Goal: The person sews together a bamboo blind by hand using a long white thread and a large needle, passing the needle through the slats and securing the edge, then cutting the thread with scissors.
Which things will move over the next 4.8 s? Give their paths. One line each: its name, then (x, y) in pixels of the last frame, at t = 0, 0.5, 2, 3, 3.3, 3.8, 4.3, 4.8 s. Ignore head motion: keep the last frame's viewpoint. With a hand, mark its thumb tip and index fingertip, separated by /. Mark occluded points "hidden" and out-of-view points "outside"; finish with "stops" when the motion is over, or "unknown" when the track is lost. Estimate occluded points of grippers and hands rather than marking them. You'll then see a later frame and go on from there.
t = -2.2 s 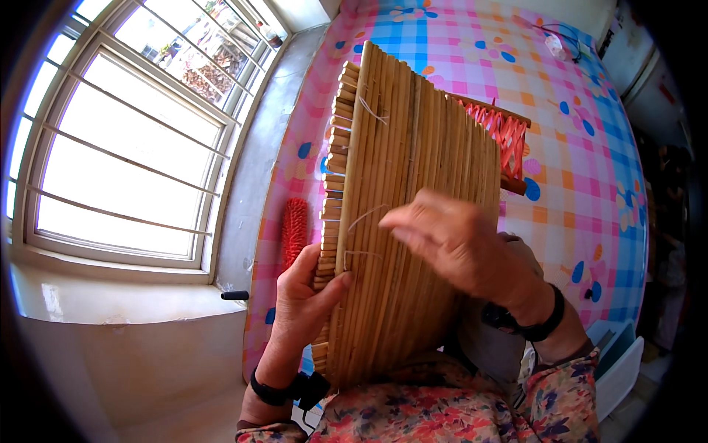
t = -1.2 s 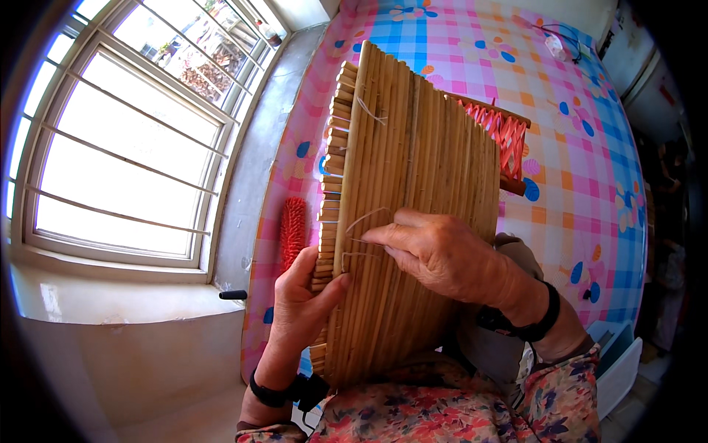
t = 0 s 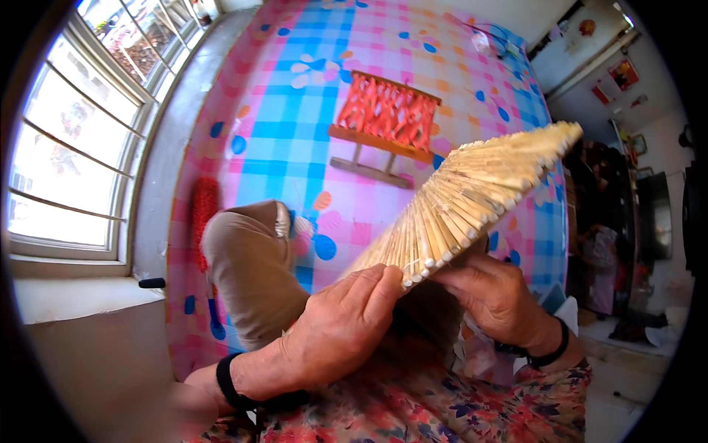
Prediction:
bamboo slat blind: (448, 216) (423, 276) (414, 278) (423, 274) (430, 271) stops
long white thread: (371, 271) (414, 320) (425, 332) (429, 325) (426, 318) (423, 322) (422, 320) (427, 325)
left hand: (382, 302)/(393, 273) (385, 335)/(400, 312) (386, 347)/(404, 331) (394, 346)/(414, 325) (395, 341)/(416, 320) stops
right hand: (449, 291)/(431, 274) (428, 332)/(423, 318) (436, 347)/(436, 327) (437, 342)/(435, 330) (439, 331)/(435, 322) (433, 332)/(430, 319) (435, 341)/(431, 327) (441, 340)/(432, 337)

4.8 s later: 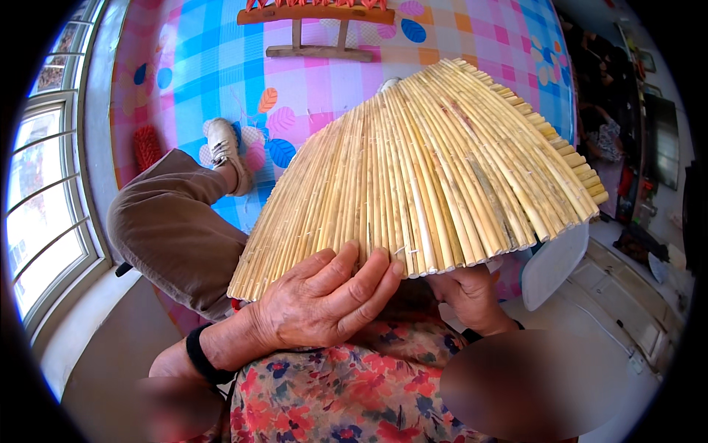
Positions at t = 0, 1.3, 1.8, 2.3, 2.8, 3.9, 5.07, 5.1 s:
large sewing needle: (398, 238) (404, 235) (408, 228) (410, 221) (410, 218) (410, 221) (420, 225) (420, 225)
long white thread: (407, 253) (413, 247) (416, 241) (418, 236) (419, 231) (417, 236) (427, 237) (427, 237)
left hand: (364, 291)/(388, 267) (365, 290)/(391, 266) (371, 284)/(395, 260) (371, 283)/(398, 255) (370, 279)/(399, 250) (370, 285)/(396, 255) (380, 284)/(406, 255) (381, 283)/(406, 254)
right hand: (428, 274)/(416, 270) (428, 271)/(420, 256) (424, 260)/(429, 231) (429, 250)/(425, 228) (440, 250)/(430, 235) (442, 258)/(432, 242) (441, 255)/(434, 234) (441, 254)/(434, 231)

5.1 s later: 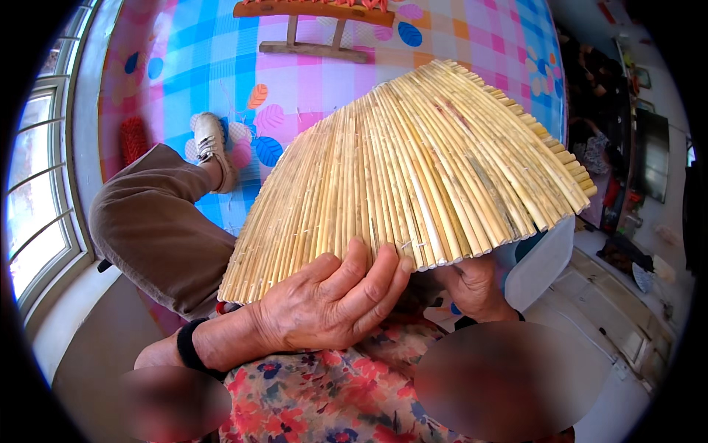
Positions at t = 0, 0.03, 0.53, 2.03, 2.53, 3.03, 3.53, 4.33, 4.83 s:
bamboo slat blind: (389, 177) (388, 177) (383, 176) (399, 167) (407, 163) (417, 140) (371, 161) (189, 289) (153, 242)
large sewing needle: (407, 233) (408, 233) hidden hidden hidden hidden (393, 129) (216, 241) (193, 224)
long white thread: (414, 245) (414, 245) (442, 243) (439, 236) (426, 226) (415, 220) (405, 195) (222, 260) (193, 249)
left hand: (366, 292)/(393, 264) (367, 291)/(394, 263) (370, 302)/(415, 265) (381, 281)/(425, 245) (362, 264)/(416, 237) (375, 236)/(420, 202) (329, 182)/(371, 151) (185, 292)/(182, 280) (159, 261)/(160, 244)
right hand: (428, 263)/(421, 242) (428, 262)/(422, 239) (442, 260)/(448, 234) (444, 240)/(436, 236) (439, 223)/(429, 232) (442, 186)/(425, 181) (542, 229)/(550, 216) (221, 259)/(227, 249) (176, 225)/(184, 225)

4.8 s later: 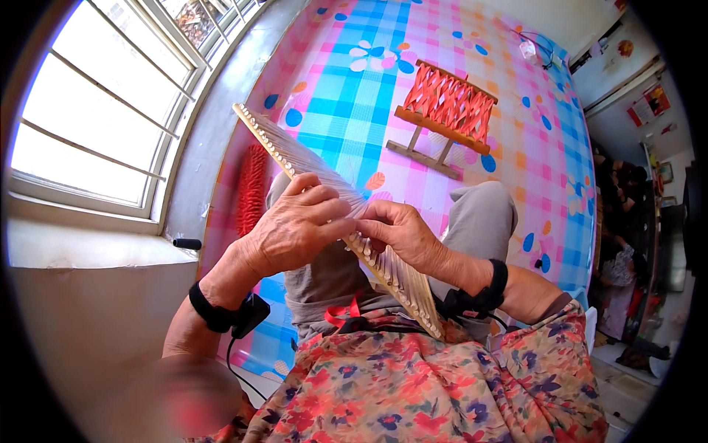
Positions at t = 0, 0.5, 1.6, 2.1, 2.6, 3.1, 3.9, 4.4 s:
bamboo slat blind: (343, 221) (357, 224) (374, 203) (371, 192) (383, 192) (384, 192) (399, 186) (407, 182)
large sewing needle: (386, 221) (371, 208) (421, 181) (458, 154) (490, 130) (471, 130) (505, 158) (475, 193)
long white thread: (356, 246) (371, 221) (411, 203) (389, 216) (472, 160) (465, 170) (481, 184) (482, 205)
left hand: (335, 238)/(351, 224) (345, 230)/(362, 218) (383, 202)/(393, 202) (394, 197)/(403, 199) (406, 190)/(417, 193) (399, 206)/(407, 191) (414, 189)/(441, 169) (420, 160)/(438, 142)
right hand: (358, 222)/(355, 228) (378, 205)/(375, 211) (432, 185)/(421, 178) (418, 213)/(412, 208) (497, 127)/(491, 127) (482, 127)/(475, 128) (510, 163)/(506, 158) (495, 180)/(497, 166)

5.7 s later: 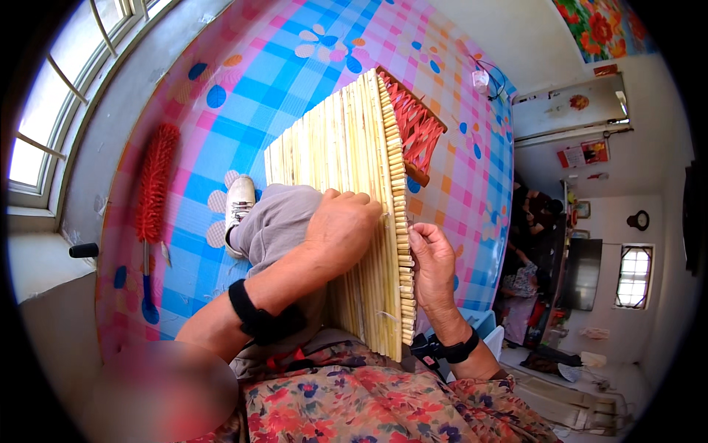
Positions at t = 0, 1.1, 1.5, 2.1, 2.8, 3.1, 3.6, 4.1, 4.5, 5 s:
bamboo slat blind: (352, 199) (350, 198) (352, 215) (350, 217) (356, 208) (356, 208) (351, 192) stops
large sewing needle: (410, 225) (436, 240) hidden hidden hidden hidden hidden hidden hidden hidden
long white thread: (398, 221) (408, 237) (400, 245) (387, 237) (398, 226) (365, 210) (370, 208) (373, 210) (377, 210) (381, 215)
orange-handled scissors: hidden (397, 287) (397, 287) (397, 287) (392, 290) (440, 255) (431, 222) (419, 216) (414, 215) (411, 227)
left hand: (369, 223)/(363, 223) (365, 226)/(362, 210) (343, 202)/(341, 200) (341, 189)/(342, 191) (341, 212)/(342, 207) (344, 211)/(342, 210) (357, 211)/(353, 214) (365, 215)/(359, 216) (369, 215)/(364, 218) (374, 218)/(371, 221)
right hand: (413, 231)/(411, 227) (439, 242)/(436, 237) (422, 293)/(419, 291) (377, 294)/(373, 294) (381, 291)/(379, 295) (431, 259)/(426, 255) (410, 223)/(401, 227) (404, 220)/(412, 233) (400, 217)/(409, 235) (390, 236)/(410, 237)

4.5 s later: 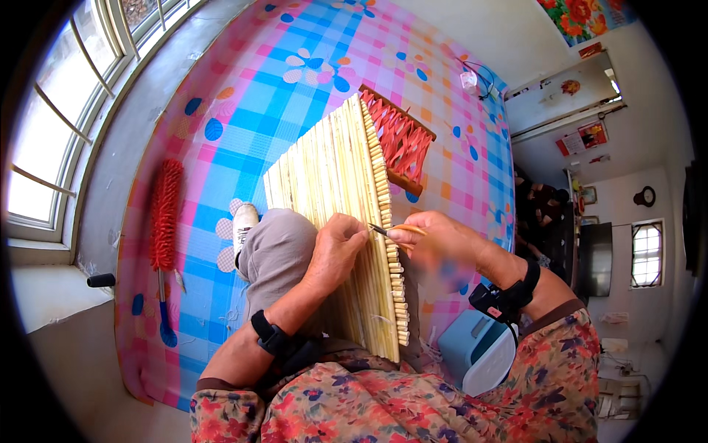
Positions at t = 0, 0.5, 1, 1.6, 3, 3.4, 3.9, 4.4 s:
bamboo slat blind: (345, 216) (344, 215) (346, 215) (345, 215) (365, 230) (365, 230) (352, 227) (486, 210)
long white thread: (371, 227) (375, 232) (373, 235) (375, 243) hidden hidden hidden hidden
orange-handled scissors: (395, 234) (396, 244) (396, 247) (401, 235) (385, 300) (412, 306) stops
left hand: (364, 233)/(359, 236) (369, 235)/(367, 238) (368, 238)/(366, 240) (369, 245)/(368, 244) (275, 281)/(282, 273) (288, 269)/(294, 263) (279, 258)/(282, 254) (313, 269)/(319, 255)
right hand: (389, 233)/(402, 248) (382, 252)/(403, 250) (383, 256)/(402, 239) (385, 241)/(400, 241) (374, 309)/(378, 306) (421, 208)/(412, 200) (340, 190)/(345, 188) (497, 189)/(489, 176)

